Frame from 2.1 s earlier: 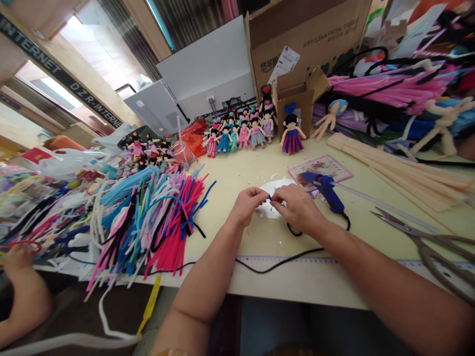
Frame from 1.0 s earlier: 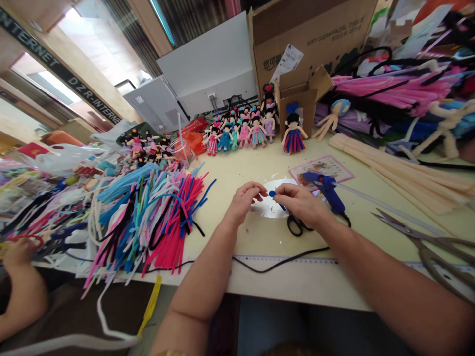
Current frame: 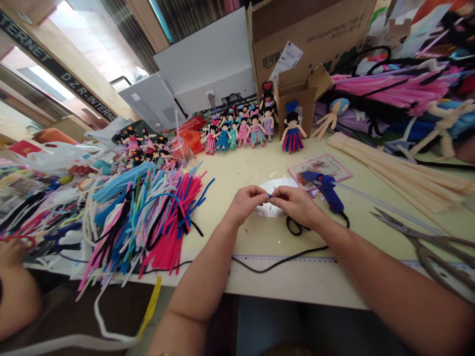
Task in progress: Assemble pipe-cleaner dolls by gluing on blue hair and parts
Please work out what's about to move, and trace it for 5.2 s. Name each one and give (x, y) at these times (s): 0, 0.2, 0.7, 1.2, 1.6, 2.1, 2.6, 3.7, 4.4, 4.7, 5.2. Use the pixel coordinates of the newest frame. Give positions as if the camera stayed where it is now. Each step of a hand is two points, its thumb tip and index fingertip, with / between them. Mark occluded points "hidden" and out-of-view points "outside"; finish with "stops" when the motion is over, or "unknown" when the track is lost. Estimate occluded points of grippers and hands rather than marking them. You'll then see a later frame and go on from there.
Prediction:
short blue pipe cleaner: (270, 197) (270, 193) (273, 188) (261, 181) (257, 182) (270, 194) (271, 194) (270, 191) (272, 199) (271, 197) (273, 190)
left hand: (270, 197)/(268, 199) (264, 191)/(262, 192) (267, 189)/(264, 190) (255, 183)/(253, 185) (252, 183)/(249, 184) (269, 194)/(267, 196) (271, 196)/(268, 194) (270, 190)/(268, 192) (272, 200)/(273, 200) (270, 198)/(270, 198) (272, 190)/(271, 192)

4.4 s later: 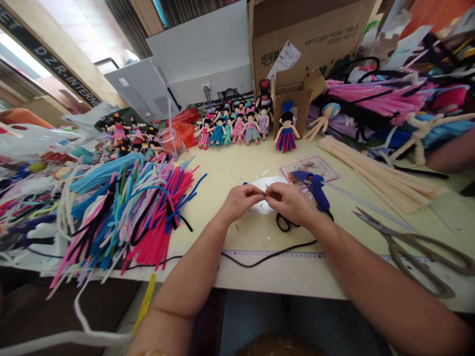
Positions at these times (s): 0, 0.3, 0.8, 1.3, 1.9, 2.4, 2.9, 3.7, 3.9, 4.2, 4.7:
left hand: (264, 197)/(265, 197) (262, 194)/(262, 194) (265, 187)/(263, 189) (263, 199)/(266, 198) (264, 188)/(261, 188) (266, 190)/(262, 189) (263, 195)/(265, 196) (265, 188)/(262, 188) (267, 191)/(266, 191) (264, 197)/(266, 197) (262, 192)/(262, 193)
right hand: (269, 198)/(269, 201) (268, 194)/(267, 197) (266, 190)/(268, 193) (269, 197)/(268, 202) (266, 190)/(267, 191) (268, 190)/(268, 192) (270, 194)/(267, 198) (267, 188)/(267, 190) (271, 191)/(270, 194) (270, 195)/(268, 200) (270, 192)/(269, 195)

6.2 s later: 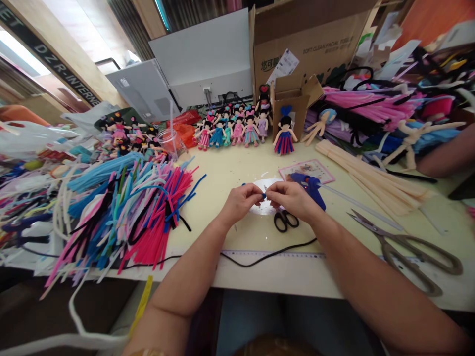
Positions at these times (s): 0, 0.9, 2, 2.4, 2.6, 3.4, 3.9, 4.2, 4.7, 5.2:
short blue pipe cleaner: (264, 195) (264, 190) (243, 179) (246, 180) (246, 179) (251, 182) stops
blue hot glue gun: (310, 185) (310, 185) (309, 188) (310, 185) (315, 181) (316, 169) (314, 170) (315, 170) (315, 170) (317, 166)
left hand: (262, 197)/(263, 197) (265, 191)/(262, 191) (242, 180)/(239, 178) (245, 181)/(243, 181) (246, 181)/(243, 181) (250, 183)/(248, 183) stops
right hand: (265, 194)/(267, 198) (265, 189)/(270, 193) (309, 207)/(322, 215) (297, 189)/(300, 189) (302, 185)/(306, 189) (305, 174)/(310, 181) (305, 175)/(310, 184) (305, 173)/(309, 182) (305, 172)/(311, 184) (313, 165)/(310, 175)

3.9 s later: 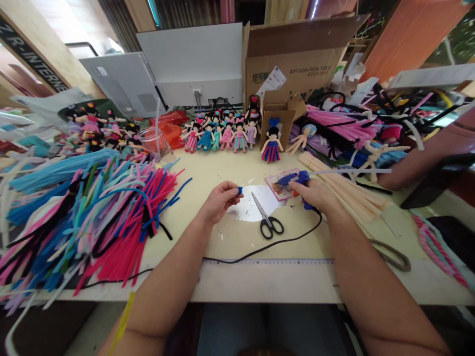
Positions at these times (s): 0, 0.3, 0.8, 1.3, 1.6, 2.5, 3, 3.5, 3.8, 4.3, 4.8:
blue hot glue gun: (298, 179) (300, 179) (300, 179) (302, 176) (286, 183) (277, 187) stops
right hand: (290, 183)/(294, 192) (290, 182)/(293, 190) (290, 181)/(295, 192) (298, 175)/(295, 184) (283, 184)/(278, 193) (272, 190)/(269, 199) (272, 191)/(270, 202) stops

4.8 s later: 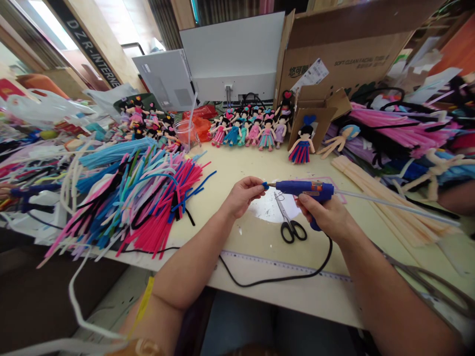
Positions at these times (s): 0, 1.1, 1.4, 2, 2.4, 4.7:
blue hot glue gun: (307, 190) (308, 190) (308, 190) (309, 190) (309, 191) (320, 194)

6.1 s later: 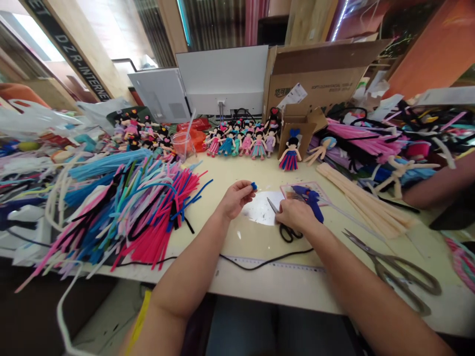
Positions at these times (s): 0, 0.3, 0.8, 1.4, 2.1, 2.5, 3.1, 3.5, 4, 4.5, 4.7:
short blue pipe cleaner: (254, 186) (254, 187) (259, 194) (261, 199) (259, 198) (259, 197) (258, 196) stops
small black-handled scissors: (282, 220) (281, 212) (280, 207) (281, 208) (281, 208) (281, 207) (281, 201) stops
left hand: (254, 187)/(252, 187) (255, 186)/(253, 187) (260, 193)/(258, 197) (261, 198)/(258, 200) (260, 196)/(258, 199) (260, 196)/(257, 198) (259, 194)/(255, 196) stops
right hand: (280, 217)/(281, 215) (278, 210)/(276, 209) (273, 204)/(267, 200) (275, 208)/(268, 204) (274, 207)/(266, 202) (274, 206)/(266, 202) (276, 204)/(268, 200) stops

